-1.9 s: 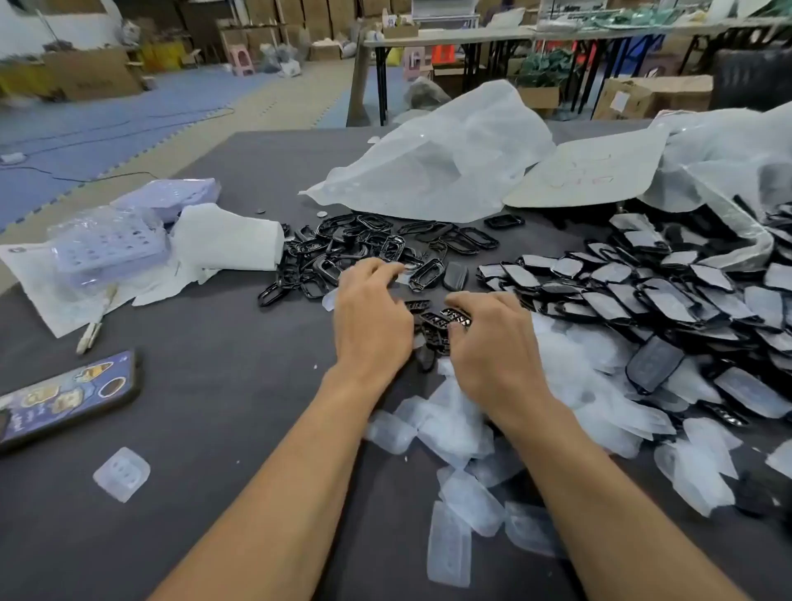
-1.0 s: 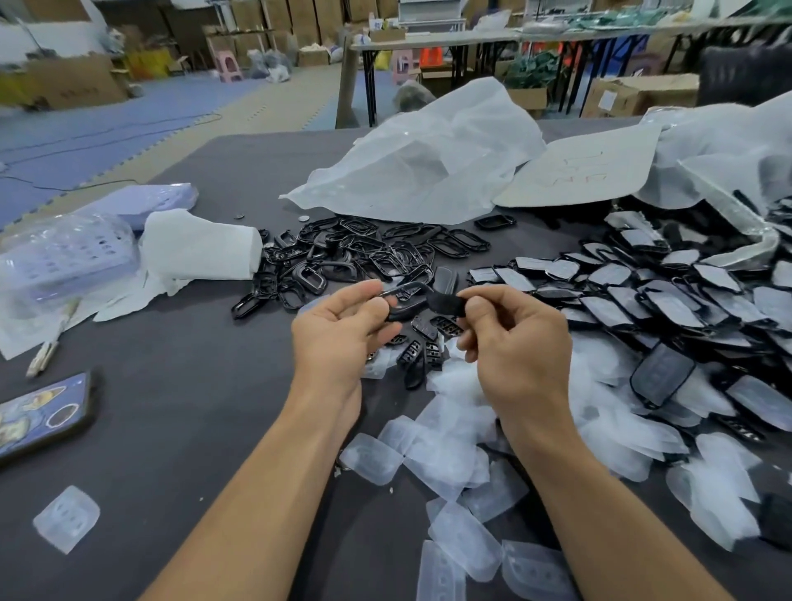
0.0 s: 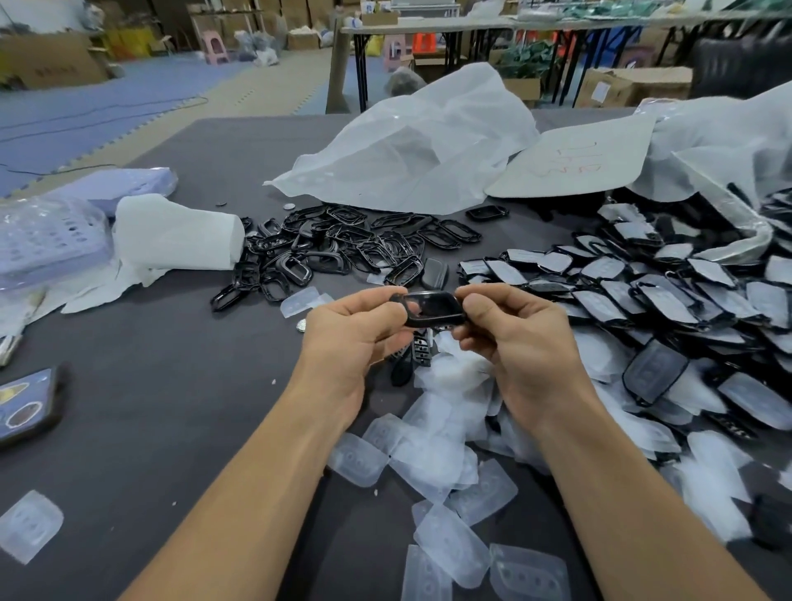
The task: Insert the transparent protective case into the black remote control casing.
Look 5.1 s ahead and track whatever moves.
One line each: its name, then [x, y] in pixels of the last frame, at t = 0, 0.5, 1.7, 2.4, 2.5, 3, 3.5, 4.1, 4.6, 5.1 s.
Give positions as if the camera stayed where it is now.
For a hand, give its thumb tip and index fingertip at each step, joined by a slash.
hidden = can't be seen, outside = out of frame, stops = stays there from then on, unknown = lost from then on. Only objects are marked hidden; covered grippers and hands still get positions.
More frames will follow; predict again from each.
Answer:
black remote casing frame: [428, 309] [434, 299] [426, 303] [416, 310] [411, 312] [401, 313] [405, 321] [347, 308] [367, 336] [394, 344]
black button insert: [443, 306] [458, 296] [431, 305] [420, 314] [415, 316] [404, 317] [375, 313] [348, 309] [369, 337] [395, 346]
transparent protective case: [358, 460] [358, 460] [358, 460] [358, 460] [358, 460] [358, 460] [358, 460] [350, 466] [414, 350] [423, 329]
left hand: [408, 314]/[412, 300] [436, 321]/[448, 311] [415, 299]/[422, 299] [409, 316]/[411, 306] [412, 318]/[414, 304] [387, 310]/[392, 318] [412, 311]/[420, 319] [340, 318]/[358, 298] [364, 344]/[362, 324] [387, 348]/[391, 325]
right hand: [462, 304]/[455, 297] [468, 308]/[467, 288] [444, 316]/[443, 305] [429, 331]/[427, 333] [428, 332]/[426, 333] [409, 344]/[402, 329] [417, 344]/[410, 327] [325, 459]/[332, 456] [413, 360]/[414, 344] [420, 338]/[405, 325]

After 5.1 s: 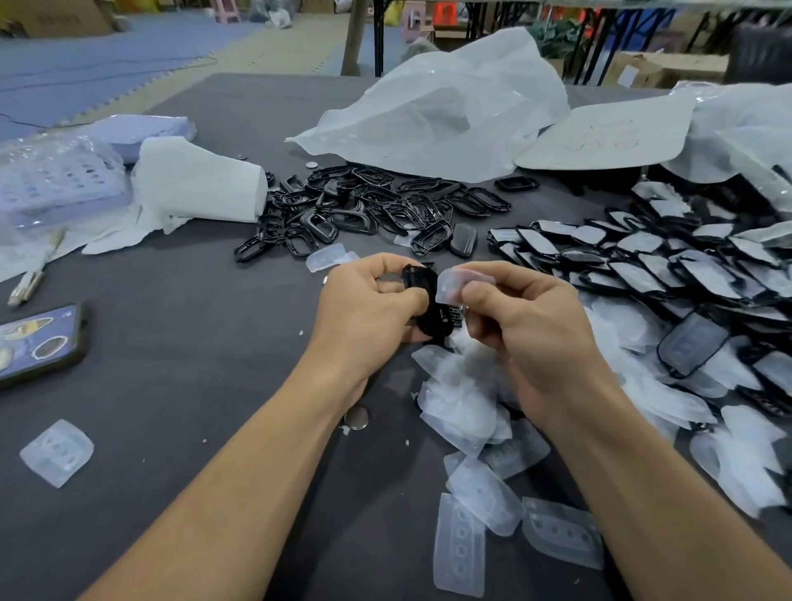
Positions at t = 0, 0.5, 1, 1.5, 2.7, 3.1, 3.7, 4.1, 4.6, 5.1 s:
black remote casing frame: [427, 301] [445, 300] [453, 286] [453, 283] [463, 281] [454, 289] [456, 291] [450, 294] [457, 295] [464, 294]
transparent protective case: [460, 286] [437, 279] [453, 279] [453, 277] [460, 282] [452, 290] [454, 291] [450, 293] [451, 296] [457, 295]
left hand: [419, 306]/[426, 281] [437, 304]/[462, 255] [456, 319]/[471, 262] [461, 308]/[477, 263] [433, 302]/[467, 271] [435, 294]/[453, 278] [429, 298]/[450, 284] [430, 288]/[447, 278] [439, 306]/[450, 277] [434, 311]/[457, 282]
right hand: [458, 295]/[446, 278] [433, 280]/[443, 284] [455, 265]/[469, 272] [460, 261]/[475, 287] [479, 269]/[483, 272] [468, 273]/[472, 278] [473, 271]/[470, 277] [463, 282]/[460, 283] [457, 286]/[465, 275] [466, 290]/[468, 272]

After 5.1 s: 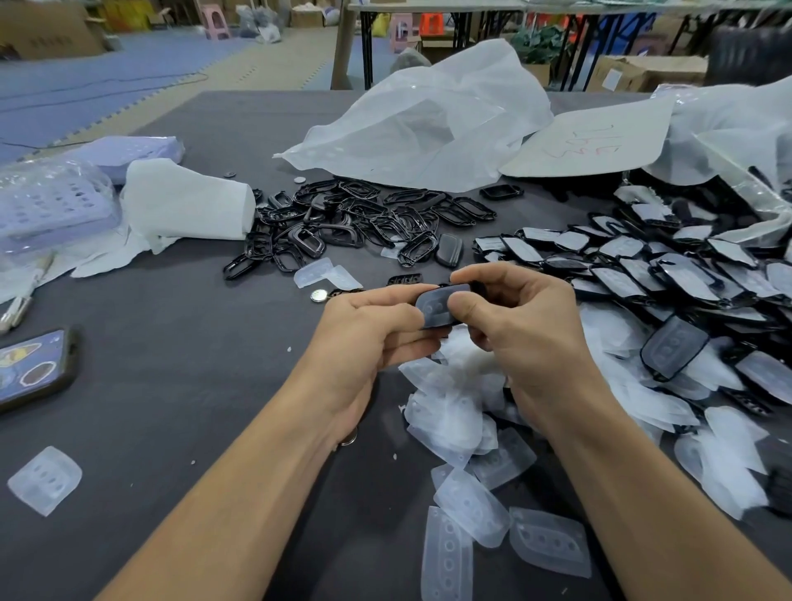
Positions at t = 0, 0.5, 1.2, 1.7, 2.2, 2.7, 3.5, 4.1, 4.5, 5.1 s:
black remote casing frame: [448, 306] [439, 310] [437, 314] [424, 300] [418, 301] [443, 304] [442, 302] [442, 310] [444, 316] hidden
transparent protective case: [442, 307] [434, 312] [435, 314] [419, 301] [415, 302] [435, 305] [437, 302] [439, 310] [440, 316] hidden
left hand: [419, 324]/[441, 294] [419, 324]/[433, 299] [416, 328]/[438, 305] [400, 314]/[415, 290] [393, 314]/[414, 288] [417, 318]/[432, 291] [414, 312]/[425, 306] [404, 311]/[424, 298] [405, 314]/[428, 298] [392, 284]/[408, 274]
right hand: [450, 302]/[450, 285] [448, 300]/[448, 294] [468, 292]/[443, 296] [467, 291]/[466, 286] [428, 322]/[432, 319] [439, 299]/[448, 289] [455, 306]/[445, 292] [463, 309]/[448, 291] [436, 337]/[416, 283] [563, 285]/[569, 215]

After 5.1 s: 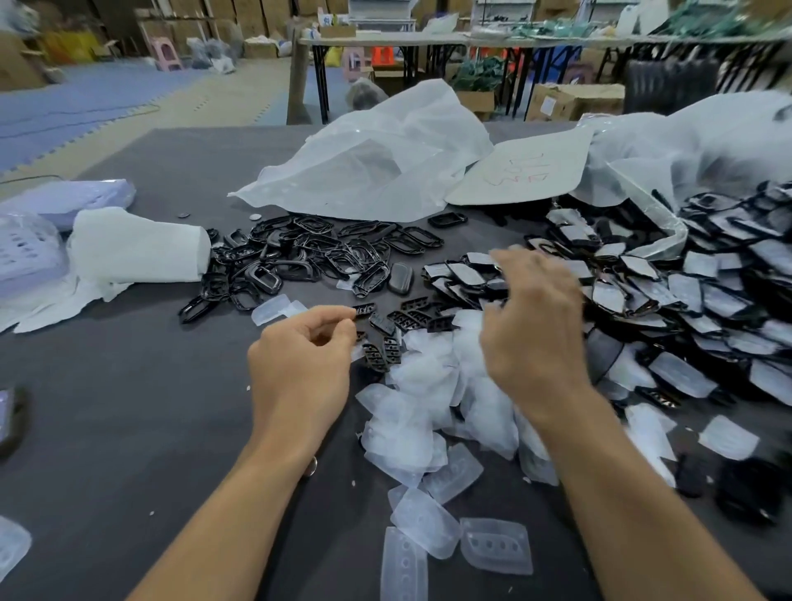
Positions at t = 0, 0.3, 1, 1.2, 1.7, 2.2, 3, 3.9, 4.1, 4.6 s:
black remote casing frame: [371, 280] [371, 280] [364, 268] [363, 280] [367, 295] [379, 302] [384, 346] [376, 314] [387, 320] [376, 318]
black button insert: hidden hidden hidden [453, 298] [387, 324] [417, 302] [391, 322] [381, 318] [391, 321] [379, 320]
left hand: [345, 318]/[359, 308] [344, 289]/[355, 266] [352, 268]/[354, 253] [360, 311]/[353, 278] [353, 322]/[350, 308] [346, 319]/[358, 306] [385, 327]/[375, 300] [362, 311]/[361, 300] [379, 327]/[374, 303] [370, 334]/[367, 302]
right hand: [500, 307]/[499, 245] [416, 329]/[414, 306] [461, 307]/[435, 283] [438, 300]/[431, 285] [398, 320]/[402, 310] [435, 305]/[427, 296] [405, 319]/[395, 312] [386, 343]/[370, 319] [401, 330]/[385, 317] [391, 327]/[387, 326]

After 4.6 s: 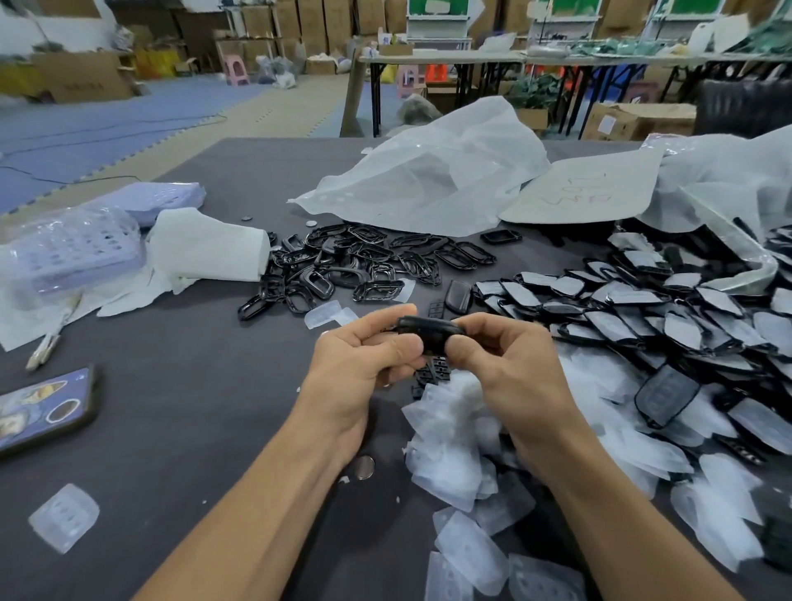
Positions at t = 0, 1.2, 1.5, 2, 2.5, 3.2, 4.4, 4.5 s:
black remote casing frame: [429, 332] [442, 352] [370, 335] [391, 344] [406, 355] [424, 358] stops
black button insert: [432, 335] [383, 335] [373, 335] [392, 344] [406, 354] hidden hidden hidden
transparent protective case: hidden hidden hidden [450, 347] [431, 372] [433, 353] [424, 355] [422, 353]
left hand: [423, 348]/[420, 315] [437, 327]/[447, 346] [370, 331]/[380, 323] [392, 341]/[404, 327] [427, 352]/[430, 342] [443, 351]/[445, 338] [437, 385]/[469, 349] [431, 385]/[470, 347]
right hand: [443, 343]/[440, 342] [438, 359]/[430, 344] [426, 374]/[430, 372] [441, 344]/[454, 359] [422, 340]/[417, 358] [436, 351]/[444, 356] stops

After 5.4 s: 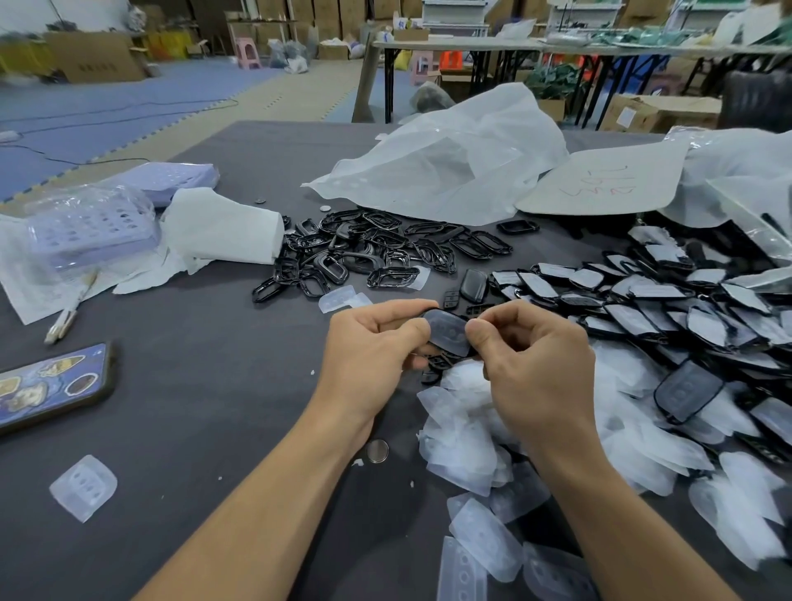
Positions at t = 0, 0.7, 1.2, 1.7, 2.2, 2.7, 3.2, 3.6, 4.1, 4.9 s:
left hand: [424, 326]/[436, 308] [424, 333]/[438, 314] [430, 334]/[450, 324] [438, 337]/[453, 324] [434, 324]/[446, 314] [430, 320]/[442, 320] [436, 353]/[454, 357] [430, 350]/[448, 346] [431, 349]/[449, 334] [437, 349]/[449, 349]
right hand: [467, 320]/[471, 333] [466, 323]/[465, 330] [453, 323]/[462, 337] [469, 322]/[459, 336] [482, 317]/[464, 327] [460, 342]/[453, 319] [462, 346]/[453, 327] [476, 345]/[468, 321] [481, 347]/[472, 339] [483, 342]/[468, 327]

